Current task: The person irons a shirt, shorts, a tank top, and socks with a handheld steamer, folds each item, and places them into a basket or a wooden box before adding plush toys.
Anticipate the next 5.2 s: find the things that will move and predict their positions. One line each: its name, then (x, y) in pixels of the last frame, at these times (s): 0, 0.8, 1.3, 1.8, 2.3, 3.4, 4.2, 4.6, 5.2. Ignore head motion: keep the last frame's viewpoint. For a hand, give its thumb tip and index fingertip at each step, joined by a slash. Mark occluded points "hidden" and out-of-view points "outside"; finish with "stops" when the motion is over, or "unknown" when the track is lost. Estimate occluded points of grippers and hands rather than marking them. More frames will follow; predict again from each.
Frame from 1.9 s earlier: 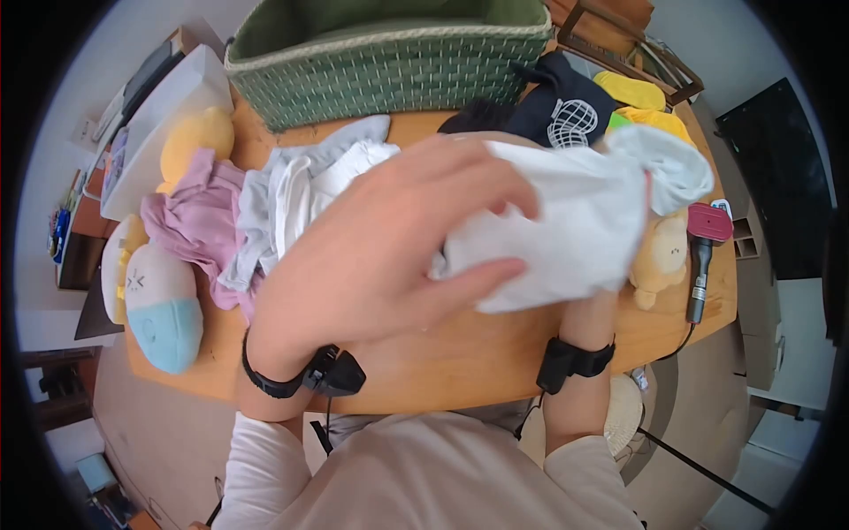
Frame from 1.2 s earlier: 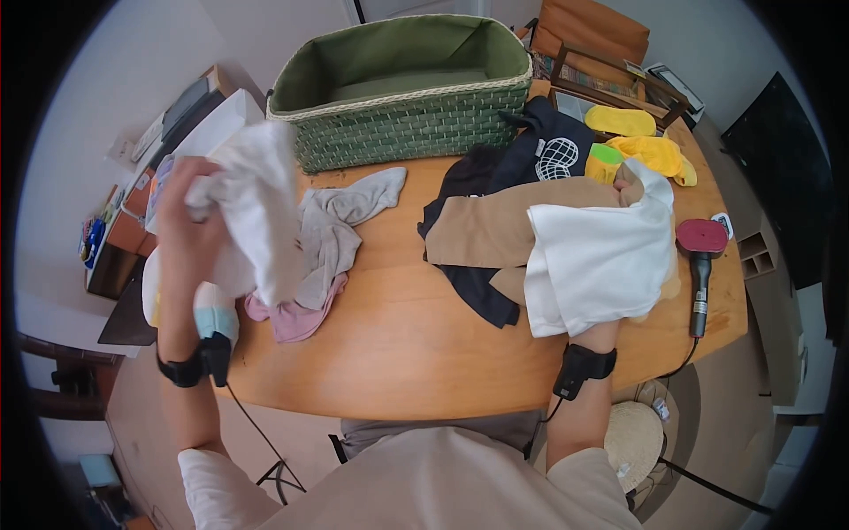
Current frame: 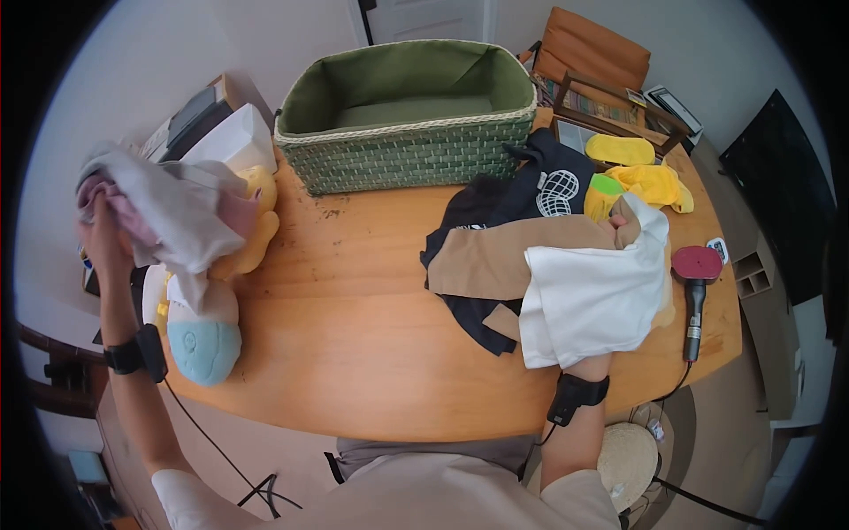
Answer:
white burger-print shirt with tan sleeves: (581, 285) (628, 366) (652, 362) (648, 357) (634, 363) (519, 290) (451, 295) (414, 309) (421, 323)
white shorts: (266, 238) (266, 238) (266, 238) (266, 238) (266, 238) (182, 264) (192, 266) stops
gray and pink clothes bundle: (172, 212) (376, 311) (376, 311) (376, 311) (332, 305) (209, 235) (217, 245) stops
black and navy clothes bundle: (520, 199) (521, 224) (514, 188) (600, 219) stops
left hand: (101, 192)/(103, 184) (481, 255)/(432, 215) (540, 134)/(544, 141) (441, 279)/(473, 213) (307, 295)/(328, 270) (230, 280)/(226, 251) (400, 318)/(411, 272) (335, 278)/(356, 252) (393, 319)/(390, 300)
right hand: (657, 302)/(642, 291) (682, 349)/(670, 345) (675, 367)/(671, 379) (658, 372)/(648, 388) (645, 349)/(635, 372) (526, 254)/(508, 258) (477, 263)/(456, 256) (481, 251)/(471, 248) (489, 258)/(494, 242)

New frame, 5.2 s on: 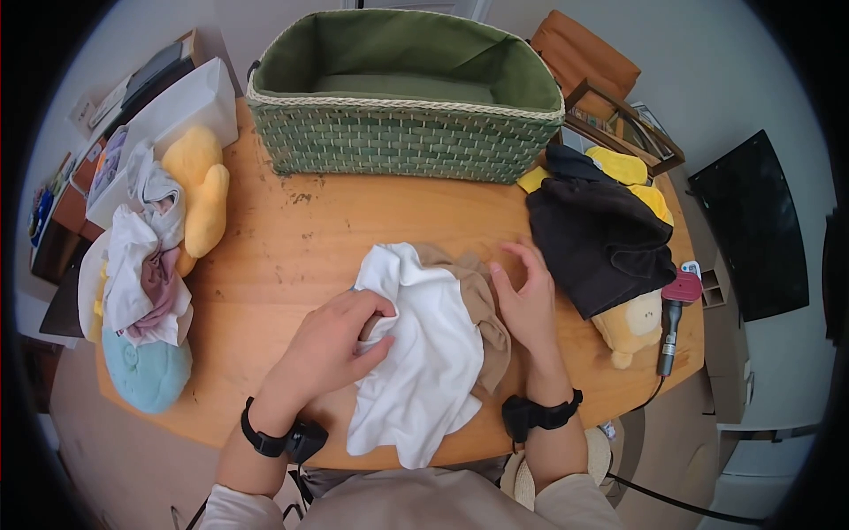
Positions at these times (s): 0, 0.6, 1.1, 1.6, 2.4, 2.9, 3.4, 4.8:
white burger-print shirt with tan sleeves: (424, 347) (425, 350) (429, 351) (426, 351) (426, 351) (425, 351) (415, 342) (362, 310)
left hand: (389, 342)/(387, 318) (389, 341)/(387, 318) (388, 340)/(386, 317) (388, 339)/(387, 318) (389, 340)/(387, 317) (389, 340)/(387, 317) (324, 289)/(318, 271) (282, 267)/(291, 231)

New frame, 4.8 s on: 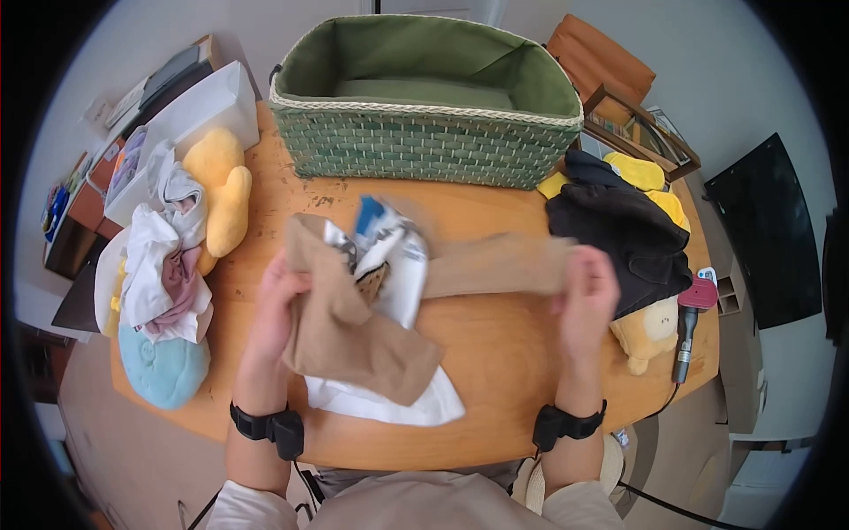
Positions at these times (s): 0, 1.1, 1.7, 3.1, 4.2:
white burger-print shirt with tan sleeves: (385, 311) (405, 313) (417, 334) (432, 379) (431, 356)
left hand: (306, 268)/(314, 233) (397, 355)/(401, 319) (357, 338)/(348, 330) (356, 335)/(345, 327) (344, 311)/(335, 300)
right hand: (572, 267)/(568, 260) (464, 360)/(446, 342) (483, 371)/(497, 385) (520, 283)/(524, 279) (485, 316)/(491, 304)

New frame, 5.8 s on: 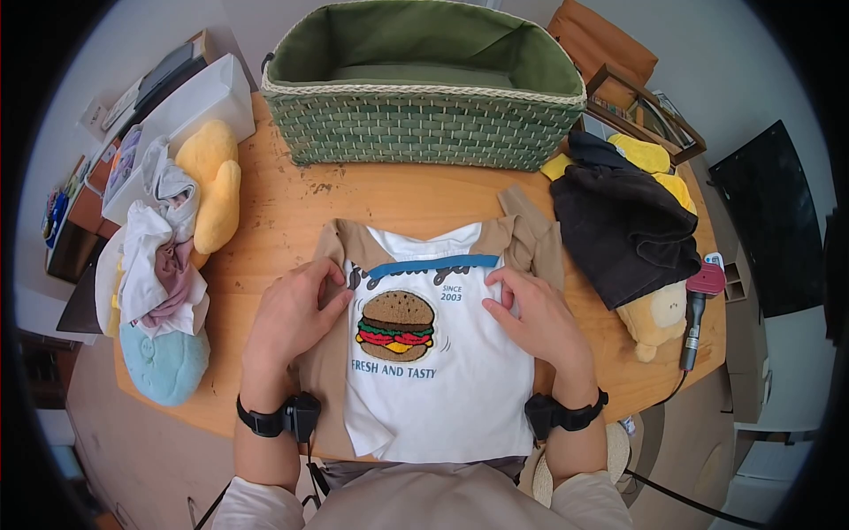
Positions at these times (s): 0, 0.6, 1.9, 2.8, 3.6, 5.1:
white burger-print shirt with tan sleeves: (435, 344) (430, 339) (431, 320) (407, 319) (411, 330) (397, 311)
left hand: (345, 298)/(333, 286) (346, 299)/(333, 287) (327, 403)/(315, 353) (106, 331)/(118, 320) (344, 441)/(335, 416) (394, 435)/(391, 332)
right hand: (490, 305)/(495, 288) (490, 305)/(496, 288) (476, 247)/(493, 255) (541, 261)/(550, 231) (647, 223)/(661, 195) (696, 319)/(709, 322)

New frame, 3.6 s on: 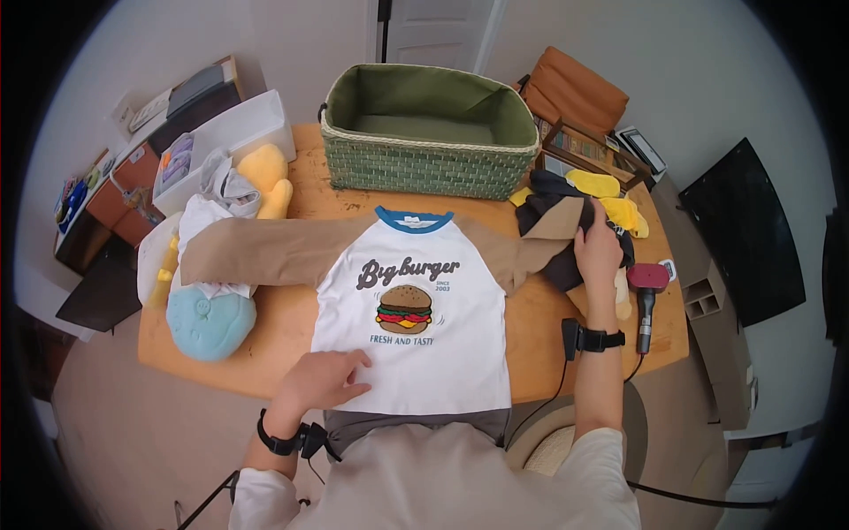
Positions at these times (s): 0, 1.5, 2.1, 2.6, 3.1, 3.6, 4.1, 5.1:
gray and pink handheld steamer: (646, 294) (646, 294) (697, 294) (623, 310) (485, 273) (463, 280) (451, 275) (414, 277)
left hand: (365, 381)/(359, 362) (401, 384)/(402, 305) (400, 381)/(405, 313) (435, 389)/(437, 378) (435, 383)/(436, 376) (414, 364)/(398, 361) (390, 292)/(381, 236) (356, 252)/(351, 222)
right hand: (581, 229)/(590, 208) (647, 311)/(662, 314) (690, 327)/(696, 320) (652, 339)/(624, 327) (516, 290)/(498, 296) (483, 306)/(469, 301) (458, 303)/(454, 290) (415, 308)/(420, 297)

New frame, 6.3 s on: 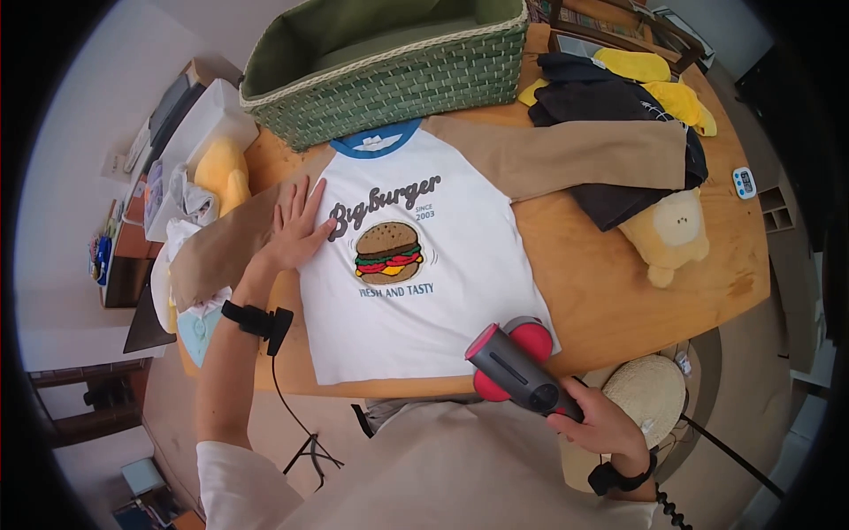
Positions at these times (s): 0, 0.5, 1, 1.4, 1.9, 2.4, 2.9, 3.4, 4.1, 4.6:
white burger-print shirt with tan sleeves: (411, 258) (411, 258) (411, 258) (417, 260) (422, 275) (416, 269) (415, 268) (411, 260) (397, 252) (393, 241)
gray and pink handheld steamer: (520, 371) (393, 233) (408, 237) (414, 242) (410, 251) (364, 170) (373, 161) (488, 250) (441, 144) (460, 201)
left hand: (333, 226)/(320, 184) (329, 229)/(317, 190) (354, 317)/(352, 311) (406, 372)/(390, 364) (410, 388)/(399, 382) (419, 387)/(412, 377) (420, 391)/(413, 379) (421, 392)/(412, 377) (419, 391)/(410, 380) (417, 395)/(402, 382)
right hand: (546, 426)/(545, 390) (413, 293)/(415, 279) (417, 287)/(428, 276) (423, 296)/(434, 286) (415, 303)/(426, 292) (367, 210)/(380, 208) (383, 206)/(390, 198) (500, 305)/(497, 282) (450, 173)/(453, 178) (476, 248)/(474, 233)

